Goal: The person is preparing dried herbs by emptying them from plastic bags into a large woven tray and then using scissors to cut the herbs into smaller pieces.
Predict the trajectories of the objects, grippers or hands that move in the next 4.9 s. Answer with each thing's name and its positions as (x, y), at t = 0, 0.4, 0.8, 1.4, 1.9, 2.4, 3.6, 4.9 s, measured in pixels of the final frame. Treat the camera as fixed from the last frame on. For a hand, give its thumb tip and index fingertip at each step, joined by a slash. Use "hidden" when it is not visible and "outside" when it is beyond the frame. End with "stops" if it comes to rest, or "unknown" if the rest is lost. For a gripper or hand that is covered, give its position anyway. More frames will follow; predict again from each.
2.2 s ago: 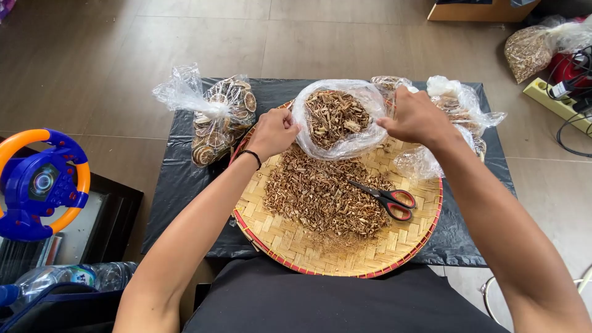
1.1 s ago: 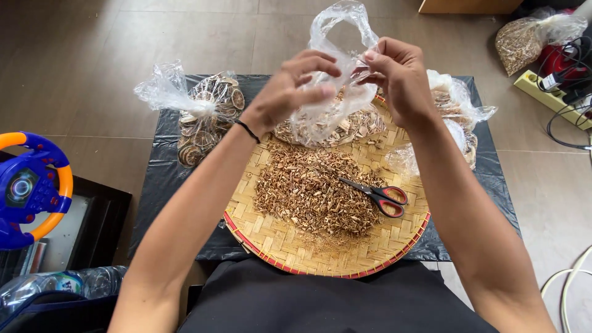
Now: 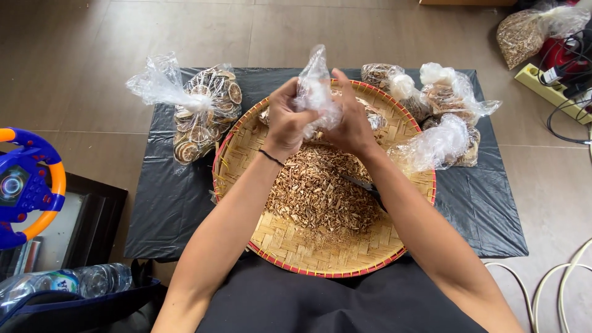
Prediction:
clear plastic bag of pale dried herb chips: (322, 113) (316, 111) (305, 105) (320, 112) (323, 114) (326, 110) (327, 118) (305, 108)
left hand: (325, 112)/(320, 87) (257, 104)/(246, 83) (310, 146)/(359, 112) (288, 118)/(297, 114) (266, 102)/(263, 105) (305, 132)/(278, 68) (321, 134)/(320, 125) (306, 86)/(284, 68)
right hand: (324, 122)/(337, 70) (329, 125)/(317, 102) (312, 132)/(311, 112) (329, 120)/(325, 116) (343, 120)/(327, 116) (333, 102)/(318, 80) (356, 102)/(347, 74) (336, 113)/(345, 118)

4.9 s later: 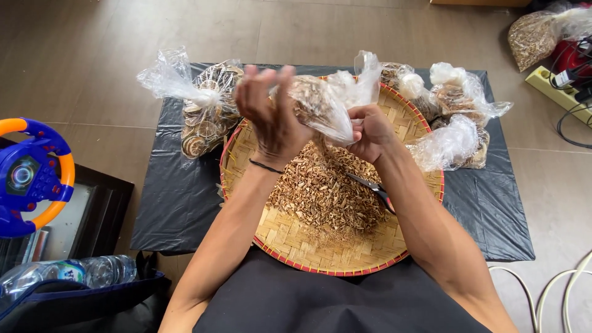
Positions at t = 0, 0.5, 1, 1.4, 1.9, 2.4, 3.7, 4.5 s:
clear plastic bag of pale dried herb chips: (314, 106) (321, 102) (319, 93) (289, 90) (313, 115) (318, 111) (340, 93) (328, 95)
left hand: (317, 85)/(296, 65) (315, 111)/(304, 105) (315, 107)/(319, 101) (279, 96)/(299, 88) (303, 105)/(319, 99) (315, 121)/(329, 118) (314, 130)/(310, 138) (317, 129)/(337, 115)
right hand: (346, 112)/(354, 118) (364, 94)/(371, 96) (359, 96)/(357, 97) (349, 100)/(343, 99) (330, 136)/(323, 138) (342, 99)/(327, 123) (345, 110)/(358, 90) (327, 127)/(319, 109)

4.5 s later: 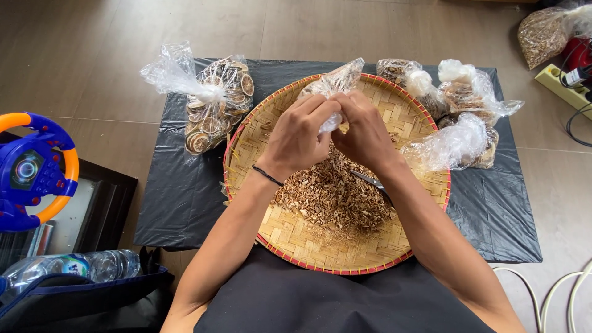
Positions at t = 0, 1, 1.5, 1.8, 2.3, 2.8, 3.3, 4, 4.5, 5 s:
clear plastic bag of pale dried herb chips: (333, 91) (321, 133) (328, 141) (334, 138) (325, 140) (335, 135) (333, 134) (330, 126) (329, 130) (325, 130)
left hand: (321, 125)/(342, 112) (323, 113)/(327, 92) (332, 120)/(330, 103) (326, 121)/(334, 107) (319, 111)/(322, 104) (330, 120)/(336, 108) (326, 107)/(323, 101) (326, 112)/(326, 112) (334, 107)/(338, 99) (325, 95)/(328, 106)
right hand: (331, 123)/(323, 105) (329, 117)/(337, 88) (335, 112)/(337, 100) (335, 108)/(341, 98) (334, 122)/(326, 97) (338, 108)/(331, 105) (338, 105)/(338, 96) (334, 109)/(341, 100) (353, 110)/(339, 113) (328, 111)/(343, 114)

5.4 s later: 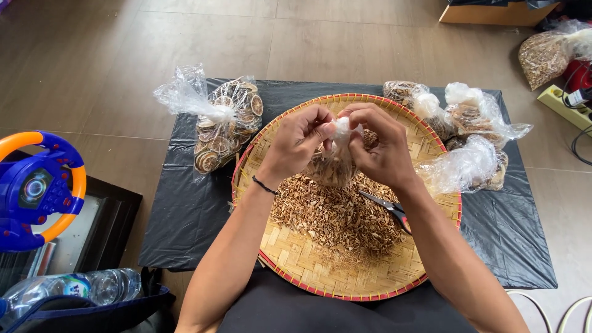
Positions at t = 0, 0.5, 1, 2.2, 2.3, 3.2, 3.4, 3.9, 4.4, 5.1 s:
clear plastic bag of pale dried herb chips: (335, 157) (336, 151) (308, 97) (292, 92) stops
clear plastic bag of dark dried herbs: (417, 103) (417, 103) (417, 103) (417, 103) (417, 103) (430, 69) (371, 105) (353, 131) (354, 136) (355, 140)
left hand: (334, 126)/(337, 134) (327, 119)/(336, 131) (278, 65)/(290, 72) (261, 90)/(272, 98) (263, 84)/(273, 85) (322, 108)/(320, 109) (341, 115)/(342, 109) (348, 125)/(343, 108) (344, 134)/(348, 129) (324, 123)/(331, 128)
right hand: (351, 132)/(351, 132) (358, 132)/(356, 128) (361, 115)/(368, 94) (391, 111)/(383, 100) (430, 91)/(414, 80) (437, 73)/(442, 44) (383, 107)/(382, 78) (362, 131)/(354, 106) (360, 140)/(358, 126) (374, 125)/(375, 121)

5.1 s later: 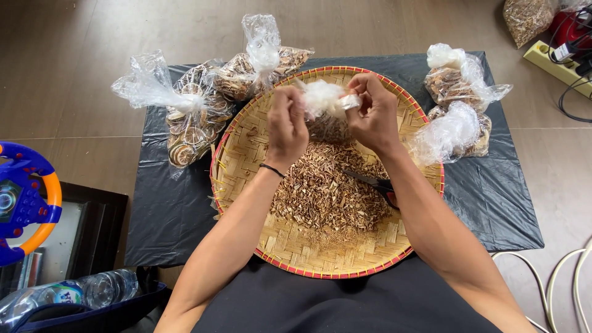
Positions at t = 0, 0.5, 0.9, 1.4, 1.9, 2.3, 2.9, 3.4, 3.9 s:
left hand: (296, 99)/(304, 104) (298, 116)/(303, 102) (309, 113)/(322, 100) (314, 111)/(305, 115) (285, 94)/(284, 105) (304, 104)/(305, 82) (320, 115)/(322, 109) (291, 112)/(295, 116) (302, 114)/(306, 120)
right hand: (349, 97)/(349, 92) (341, 96)/(351, 66) (337, 101)/(333, 75) (330, 121)/(326, 94) (371, 81)/(366, 82) (343, 103)/(341, 81) (336, 104)/(336, 96) (332, 137)/(337, 105) (354, 109)/(347, 96)

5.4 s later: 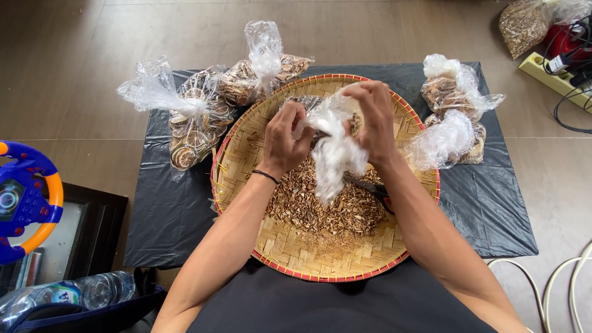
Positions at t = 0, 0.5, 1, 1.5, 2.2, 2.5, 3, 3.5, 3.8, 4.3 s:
left hand: (310, 124)/(306, 123) (329, 129)/(329, 129) (312, 120)/(304, 117) (297, 107)/(301, 106) (292, 114)/(290, 109) (311, 118)/(299, 103) (314, 124)/(305, 115) (294, 121)/(289, 92) (292, 119)/(303, 113) (322, 132)/(310, 100)
right hand: (342, 112)/(342, 96) (325, 121)/(330, 113) (320, 131)/(340, 88) (359, 101)/(350, 94) (370, 107)/(367, 95) (350, 103)/(357, 93) (329, 128)/(331, 115) (363, 101)/(369, 100) (367, 94)/(376, 90) (347, 108)/(344, 98)

